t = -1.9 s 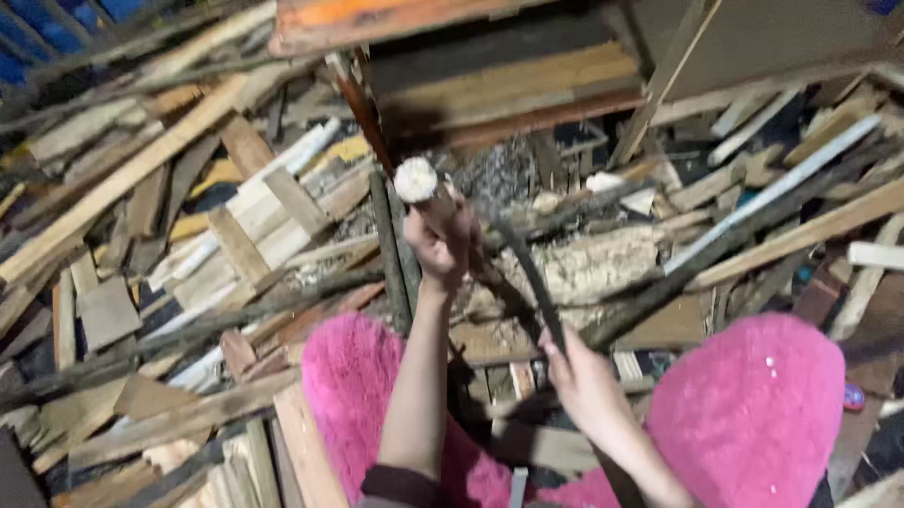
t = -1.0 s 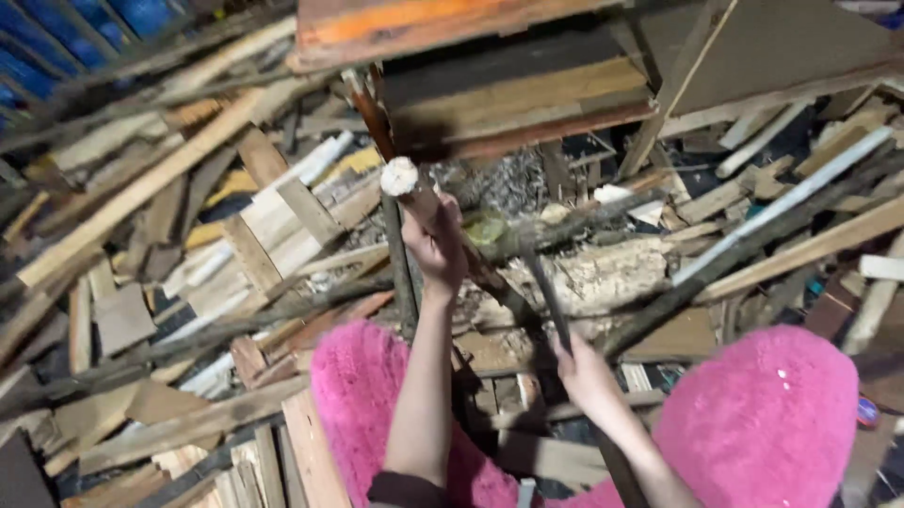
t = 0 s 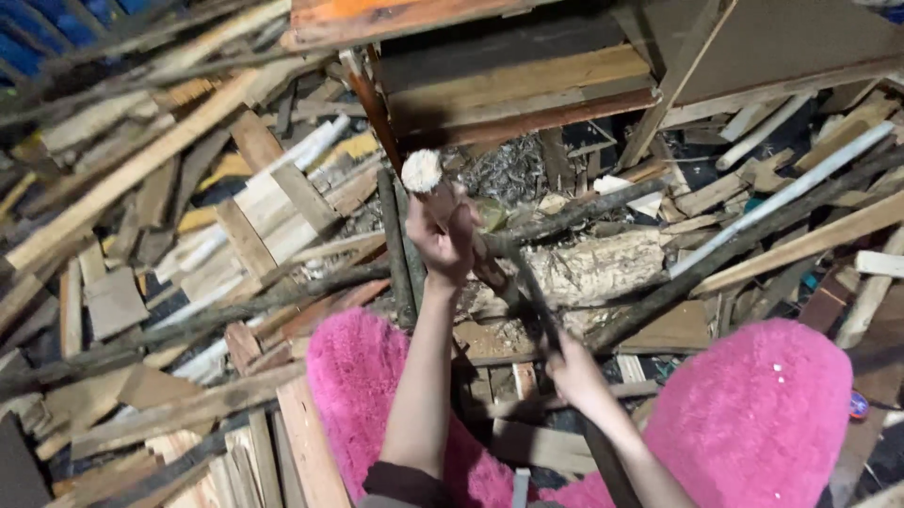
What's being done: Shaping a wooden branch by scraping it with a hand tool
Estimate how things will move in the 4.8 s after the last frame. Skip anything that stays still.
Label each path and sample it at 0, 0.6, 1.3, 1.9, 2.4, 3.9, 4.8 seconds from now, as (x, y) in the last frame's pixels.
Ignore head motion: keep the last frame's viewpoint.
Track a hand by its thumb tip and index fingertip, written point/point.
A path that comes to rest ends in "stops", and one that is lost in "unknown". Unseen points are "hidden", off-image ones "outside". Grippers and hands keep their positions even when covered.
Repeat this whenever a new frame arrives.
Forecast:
curved billhook knife with long dark handle: (555, 346) (552, 344) (581, 338) (560, 336) (553, 339) (561, 331) (555, 336)
left hand: (462, 206)/(466, 206) (466, 192)/(470, 178) (450, 199)/(448, 194) (470, 204)/(474, 198) (474, 210)/(484, 203) (433, 227)/(463, 221) (427, 233)/(436, 185)
right hand: (550, 351)/(543, 349) (545, 352)/(545, 346) (571, 348)/(551, 336) (549, 343)/(536, 339) (551, 357)/(543, 306) (557, 353)/(552, 330) (556, 347)/(558, 315)

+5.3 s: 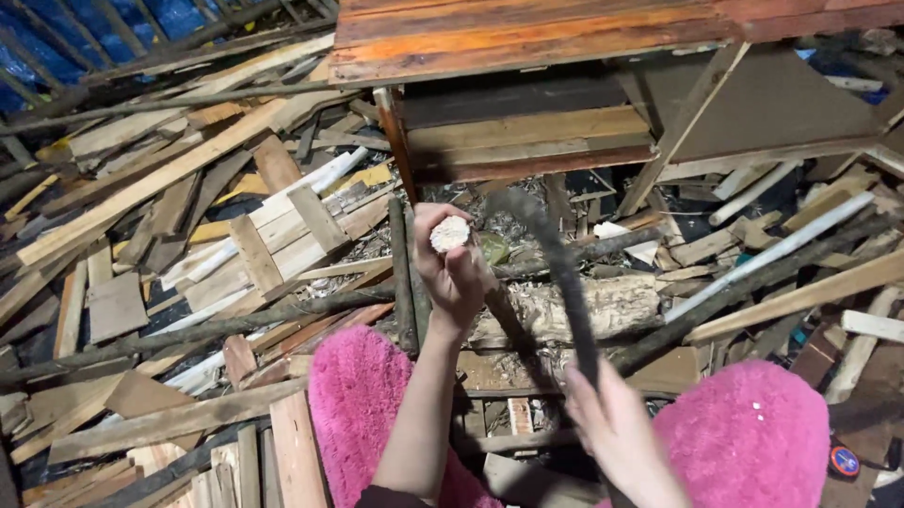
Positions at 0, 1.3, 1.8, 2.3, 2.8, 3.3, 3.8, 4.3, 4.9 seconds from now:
partly peeled wooden branch: (487, 282) (488, 289) (487, 286) (497, 292) (486, 284) (492, 291) (498, 287) (500, 292) (507, 300)
curved billhook knife with long dark handle: (588, 364) (551, 367) (544, 371) (549, 374) (598, 346) (551, 365) (545, 373) (571, 351) (556, 369)
left hand: (453, 248)/(465, 222) (464, 254)/(469, 232) (471, 257)/(470, 234) (482, 258)/(481, 235) (480, 253)/(480, 228) (477, 250)/(478, 229) (509, 271)/(506, 243) (507, 266)/(503, 237) (502, 277)/(499, 245)
right hand: (567, 380)/(553, 381) (540, 373)/(535, 387) (537, 379)/(530, 383) (565, 387)/(566, 375) (592, 375)/(582, 366) (544, 366)/(546, 386) (555, 378)/(560, 366) (571, 359)/(557, 369) (551, 362)/(544, 382)

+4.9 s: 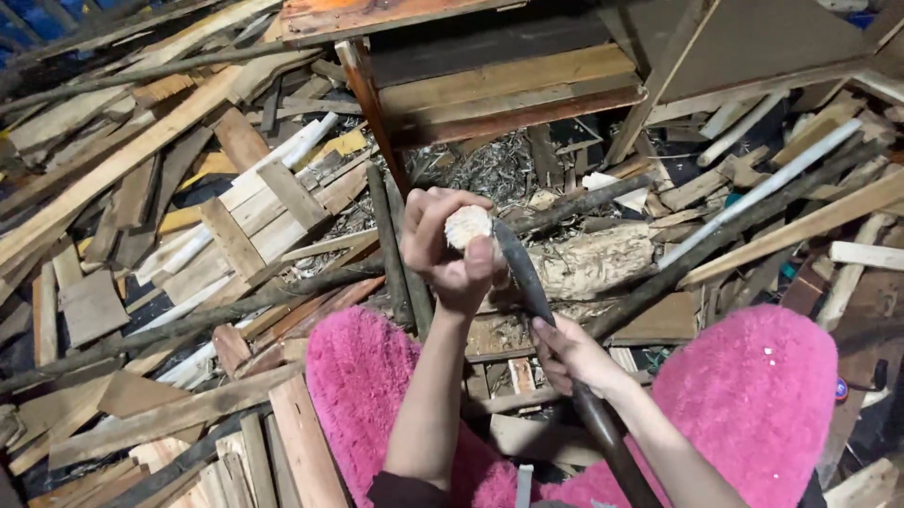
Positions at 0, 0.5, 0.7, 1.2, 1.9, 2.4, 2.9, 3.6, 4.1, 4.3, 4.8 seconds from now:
partly peeled wooden branch: (494, 264) (491, 257) (487, 252) (487, 255) (473, 251) (466, 252) (480, 248) (526, 249) (565, 244) (481, 211) (473, 216)
curved billhook knife with long dark handle: (548, 330) (584, 320) (544, 330) (624, 312) (573, 325) (586, 368) (586, 368) (586, 368) (586, 368) (586, 368) (584, 346)
left hand: (487, 240)/(482, 204) (472, 233)/(475, 202) (479, 226)/(480, 198) (489, 226)/(486, 193) (442, 206)/(461, 184) (318, 179)/(399, 166) (340, 195)/(411, 178) (456, 147)/(415, 129) (581, 255)/(583, 204) (521, 189)/(510, 184) (486, 184)/(460, 160)
right hand: (542, 321)/(536, 341) (581, 330)/(572, 313) (548, 337)/(539, 329) (609, 312)/(590, 319) (577, 304)/(570, 321) (577, 293)/(565, 269) (562, 279)/(547, 272) (534, 315)/(523, 301) (581, 243)/(548, 238) (573, 307)/(602, 284) (571, 311)/(564, 312)

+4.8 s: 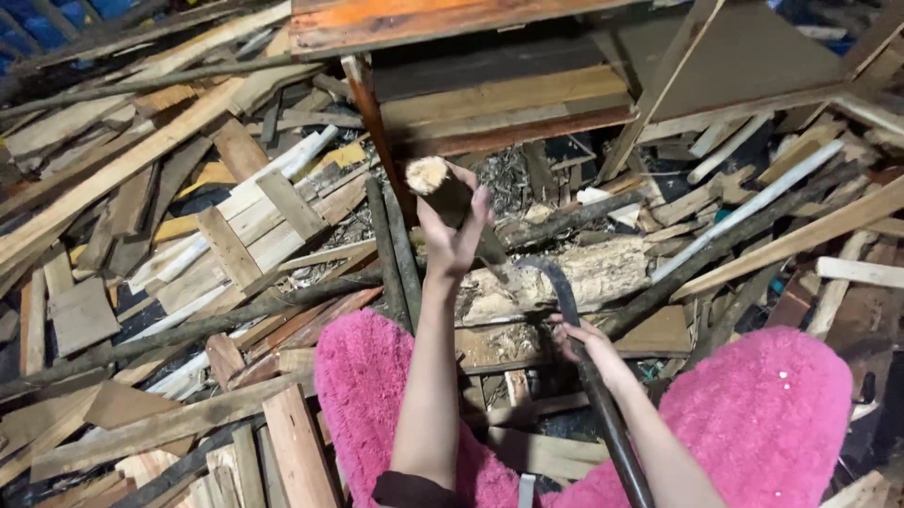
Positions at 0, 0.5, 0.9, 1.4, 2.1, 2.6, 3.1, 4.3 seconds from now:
partly peeled wooden branch: (473, 226) (479, 242) (485, 247) (486, 248) (490, 240) (500, 247) (468, 235) (465, 235)
curved billhook knife with long dark handle: (582, 353) (584, 316) (570, 348) (570, 342) (580, 340) (597, 341) (591, 319) (585, 270)
left hand: (486, 194)/(460, 172) (477, 192)/(452, 169) (481, 187)/(456, 169) (477, 190)/(450, 182) (480, 188)/(453, 182) (487, 185)/(455, 177) (438, 219)/(427, 192) (445, 204)/(437, 168)
right hand: (562, 323)/(556, 324) (580, 314)/(572, 285) (545, 336)/(536, 348) (552, 349)/(543, 311) (552, 341)/(548, 323) (549, 333)/(547, 326) (561, 323)/(554, 334) (547, 302)/(529, 303)

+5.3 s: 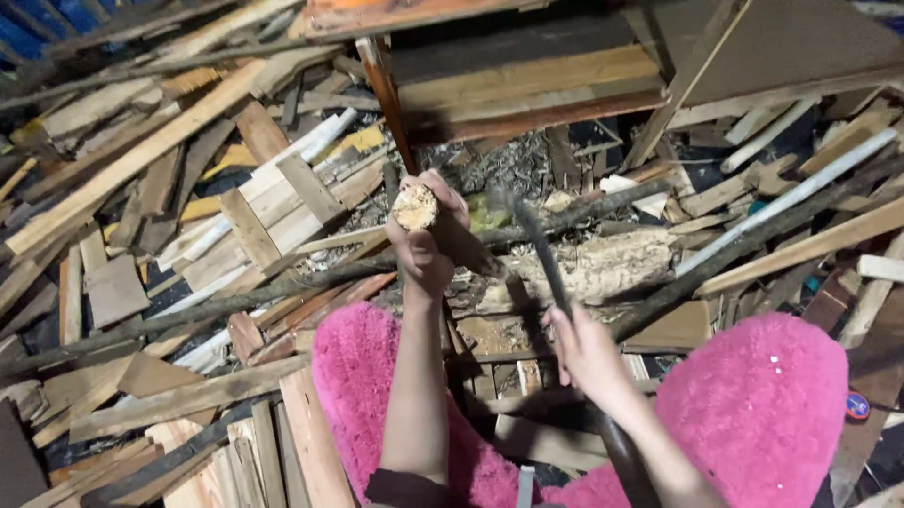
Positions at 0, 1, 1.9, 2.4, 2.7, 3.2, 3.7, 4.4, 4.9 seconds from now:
curved billhook knife with long dark handle: (568, 316) (556, 316) (545, 338) (547, 335) (555, 319) (555, 325) (571, 314) (536, 327) (540, 325)
left hand: (410, 239)/(454, 205) (424, 219)/(446, 190) (396, 230)/(455, 200) (398, 235)/(439, 187) (402, 234)/(463, 208) (460, 234)/(438, 205) (474, 229)/(458, 214) (465, 226)/(450, 208) (476, 222)/(455, 202)
right hand: (556, 317)/(547, 333) (552, 329)/(546, 304) (549, 350)/(542, 307) (546, 352)/(537, 307) (556, 335)/(554, 313) (552, 342)/(551, 317) (560, 329)/(553, 317) (541, 357)/(531, 295) (545, 351)/(538, 302)

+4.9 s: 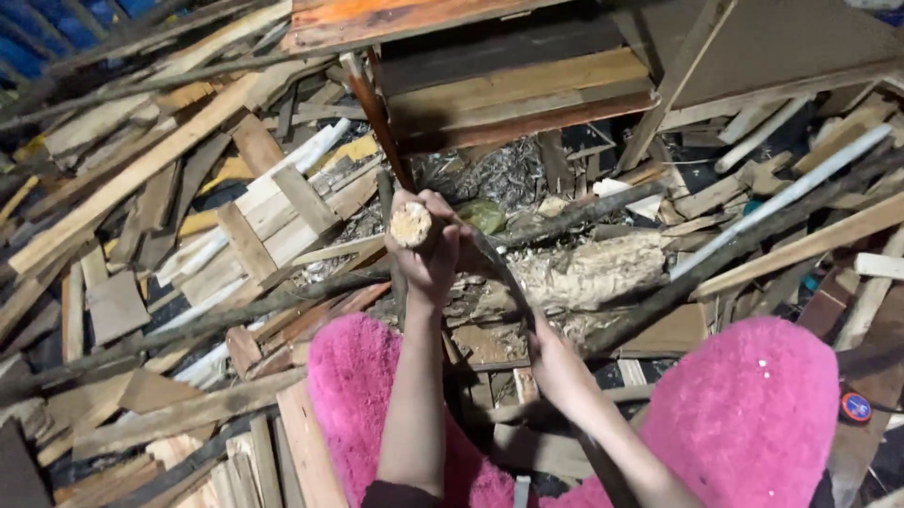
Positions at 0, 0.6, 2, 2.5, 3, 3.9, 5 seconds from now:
partly peeled wooden branch: (449, 248) (452, 250) (475, 249) (477, 251) (468, 256) (470, 246) (466, 253)
curved billhook knife with long dark handle: (533, 327) (541, 326) (543, 337) (545, 328) (540, 337) (542, 333) (554, 336)
left hand: (457, 231)/(437, 211) (453, 230)/(441, 221) (506, 212)/(492, 209) (446, 220)/(468, 211) (486, 242)/(487, 238) (488, 226)/(477, 218) (433, 227)/(442, 213)
right hand: (538, 354)/(530, 305) (550, 357)/(549, 313) (539, 346)/(539, 337) (541, 343)/(533, 323) (532, 342)/(532, 321) (545, 343)/(541, 335) (551, 351)/(543, 322)

